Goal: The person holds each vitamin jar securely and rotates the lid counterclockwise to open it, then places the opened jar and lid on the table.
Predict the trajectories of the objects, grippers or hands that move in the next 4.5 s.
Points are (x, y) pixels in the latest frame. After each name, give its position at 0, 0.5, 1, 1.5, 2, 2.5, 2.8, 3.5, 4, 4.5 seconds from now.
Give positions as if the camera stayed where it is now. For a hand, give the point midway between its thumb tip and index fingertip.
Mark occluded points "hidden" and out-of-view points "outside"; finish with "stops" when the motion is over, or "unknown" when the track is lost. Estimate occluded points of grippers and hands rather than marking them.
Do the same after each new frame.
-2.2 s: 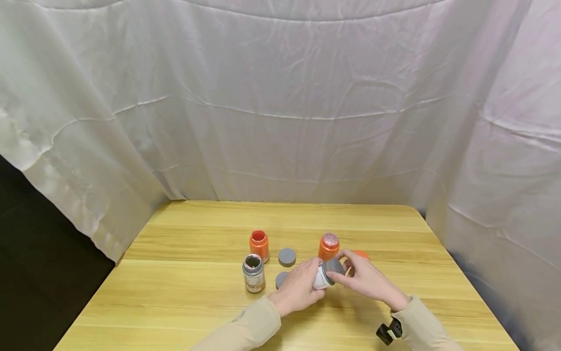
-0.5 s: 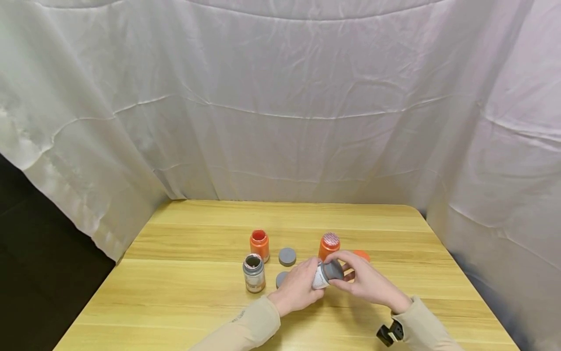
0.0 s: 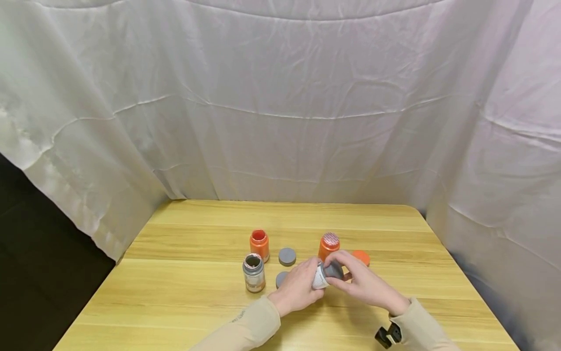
gray vitamin jar with white label: (319, 278) (320, 278) (319, 278) (319, 278) (320, 278) (320, 278) (320, 277) (326, 275) (330, 272) (332, 273)
gray jar lid: (333, 270) (333, 267) (333, 269) (333, 269) (334, 269) (336, 269) (339, 266) (356, 260) (369, 263) (371, 276)
left hand: (324, 277) (325, 278) (325, 279) (325, 278) (325, 278) (324, 277) (325, 277) (330, 276) (339, 270) (342, 271)
right hand: (326, 272) (325, 259) (327, 261) (329, 267) (328, 268) (330, 268) (332, 267) (349, 259) (363, 263) (367, 278)

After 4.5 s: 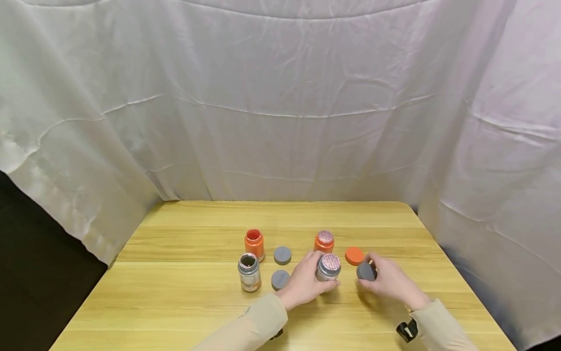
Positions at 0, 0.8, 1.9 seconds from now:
gray jar lid: (366, 272) (361, 282) (358, 282)
right hand: (362, 274) (356, 284) (354, 283)

